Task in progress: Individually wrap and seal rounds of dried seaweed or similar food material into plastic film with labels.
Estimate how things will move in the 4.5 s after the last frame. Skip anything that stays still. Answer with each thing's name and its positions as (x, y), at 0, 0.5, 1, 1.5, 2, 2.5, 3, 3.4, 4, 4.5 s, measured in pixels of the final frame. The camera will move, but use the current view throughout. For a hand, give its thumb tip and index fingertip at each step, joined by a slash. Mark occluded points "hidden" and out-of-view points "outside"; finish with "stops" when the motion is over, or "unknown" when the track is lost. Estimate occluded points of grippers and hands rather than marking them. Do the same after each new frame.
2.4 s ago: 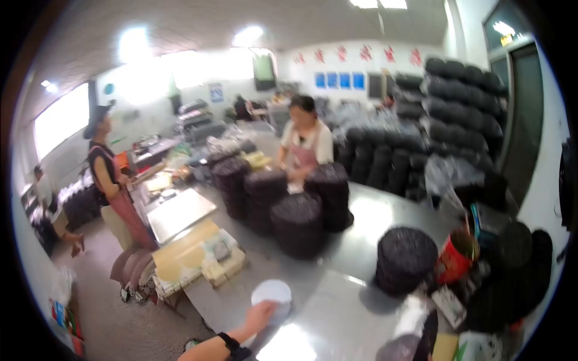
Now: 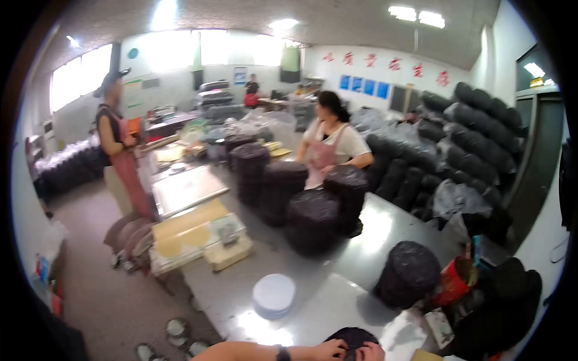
clear plastic film sheet: (359, 347) (361, 347) (351, 351) (345, 348) (345, 346) (349, 347) (359, 344) (357, 346) stops
left hand: outside/(341, 357) (348, 352)/(345, 350) outside outside outside/(334, 353) outside/(347, 346) outside/(351, 346) outside/(353, 338) outside/(355, 342) (348, 360)/(358, 342)
right hand: (358, 352)/(361, 348) outside/(364, 358) outside/(358, 355) outside/(352, 356) outside/(350, 357) outside/(352, 357) (340, 360)/(355, 354) (345, 355)/(365, 347) (353, 346)/(366, 343) (364, 345)/(375, 342)

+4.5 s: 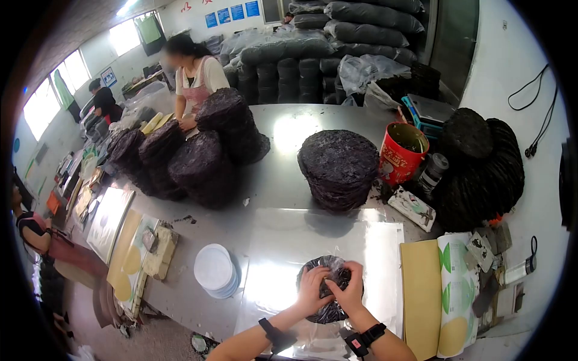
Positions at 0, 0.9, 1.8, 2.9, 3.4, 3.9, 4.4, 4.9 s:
left hand: (332, 296)/(326, 273) (334, 295)/(335, 270) (340, 299)/(339, 270) unknown

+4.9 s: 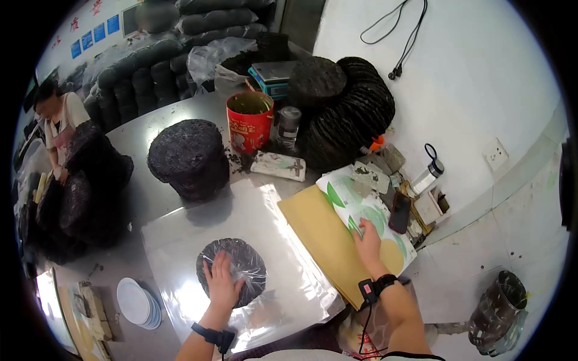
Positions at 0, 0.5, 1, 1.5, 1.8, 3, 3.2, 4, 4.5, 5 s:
round green sticker: (370, 222) (369, 220) (369, 221) (417, 184) (224, 250) (222, 270) (221, 274) hidden hidden hidden
left hand: (244, 281)/(228, 258) (243, 280)/(228, 257) (243, 280)/(228, 257) (244, 280)/(225, 255) (245, 278)/(229, 258) (228, 284)/(204, 261) (215, 292)/(200, 277) (145, 323)/(137, 311) (143, 310)/(138, 305) (138, 309)/(137, 304)
right hand: (356, 234)/(360, 226) (355, 232)/(359, 227) (355, 231)/(361, 224) (416, 187)/(418, 183) (247, 269)/(240, 245) (218, 282)/(210, 258) (237, 282)/(238, 262) outside/(179, 351) (167, 166)/(167, 153) (173, 169)/(174, 156)

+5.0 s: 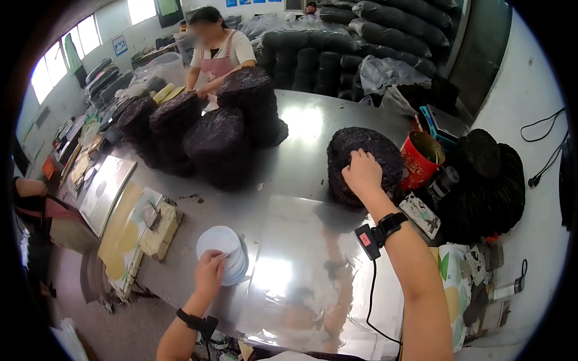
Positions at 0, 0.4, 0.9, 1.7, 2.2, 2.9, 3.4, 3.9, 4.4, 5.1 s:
dark dried seaweed round: (365, 154) (365, 156) (406, 226) (330, 279) (333, 278) (338, 277) (337, 279) (333, 280) stops
clear plastic film sheet: (323, 277) (323, 277) (323, 277) (324, 278) (334, 268) (342, 270) (343, 270) (331, 281) (329, 274) (325, 268)
round white-backed paper label: (219, 246) (218, 248) (338, 283) hidden hidden hidden hidden hidden hidden hidden
left hand: (223, 263)/(224, 258) (223, 262)/(226, 255) (336, 305)/(333, 276) (331, 305)/(344, 288) (333, 287)/(331, 283) (336, 282)/(333, 281) (338, 273)/(334, 277) (323, 328)/(324, 301) (332, 298)/(327, 269) (338, 294)/(329, 265)
right hand: (348, 169)/(355, 157) (350, 158)/(358, 150) (428, 235)/(431, 227) (370, 345)/(375, 344) (339, 287)/(355, 268) (324, 319)/(345, 288) (324, 309)/(344, 284) (334, 302)/(345, 285) (331, 293)/(346, 272) (330, 283)/(341, 264)

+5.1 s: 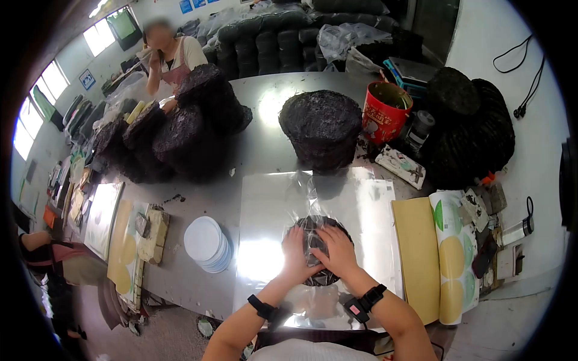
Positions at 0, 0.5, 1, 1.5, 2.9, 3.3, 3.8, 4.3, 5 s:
clear plastic film sheet: (315, 239) (318, 244) (316, 240) (315, 244) (318, 250) stops
round green sticker: hidden hidden hidden hidden (446, 216) (446, 216) (447, 212) (435, 193) (318, 241)
left hand: (323, 262)/(306, 233) (321, 263)/(312, 239) (321, 252)/(305, 227) (320, 249)/(306, 230) (326, 260)/(324, 231) (329, 259)/(328, 241) (329, 259)/(329, 239) (330, 259)/(323, 245) (306, 265)/(307, 241)
right hand: (312, 252)/(319, 230) (318, 229)/(323, 219) (316, 241)/(325, 230) (314, 245)/(315, 231) (321, 250)/(320, 246) (452, 257)/(459, 250) (440, 218)/(444, 217) (434, 216)/(435, 209) (306, 246)/(311, 221)

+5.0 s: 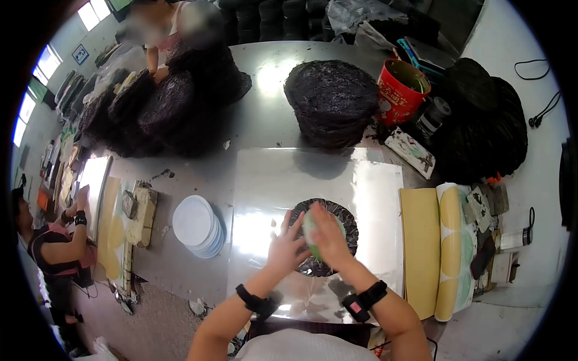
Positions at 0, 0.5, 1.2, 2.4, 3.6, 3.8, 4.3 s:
dark dried seaweed round: (322, 237) (320, 235) (311, 261) hidden hidden hidden hidden
dark dried seaweed round: (331, 88) (331, 88) (331, 88) (333, 88) (421, 108) (346, 187) (319, 231)
clear plastic film sheet: (322, 237) (320, 235) (311, 261) hidden hidden hidden hidden
round white-backed paper label: (192, 220) (192, 220) (192, 220) (186, 221) (310, 236) (315, 245) hidden
left hand: (306, 253)/(308, 227) (323, 248)/(312, 215) (331, 286)/(336, 262) (198, 241)/(195, 231) (315, 258)/(318, 237) (288, 251)/(272, 230) (318, 266)/(324, 245)
right hand: (308, 235)/(314, 206) (299, 245)/(298, 217) (382, 248)/(354, 245) (312, 102)/(319, 91) (435, 135)/(431, 122) (364, 240)/(355, 227) (366, 317)/(368, 306)

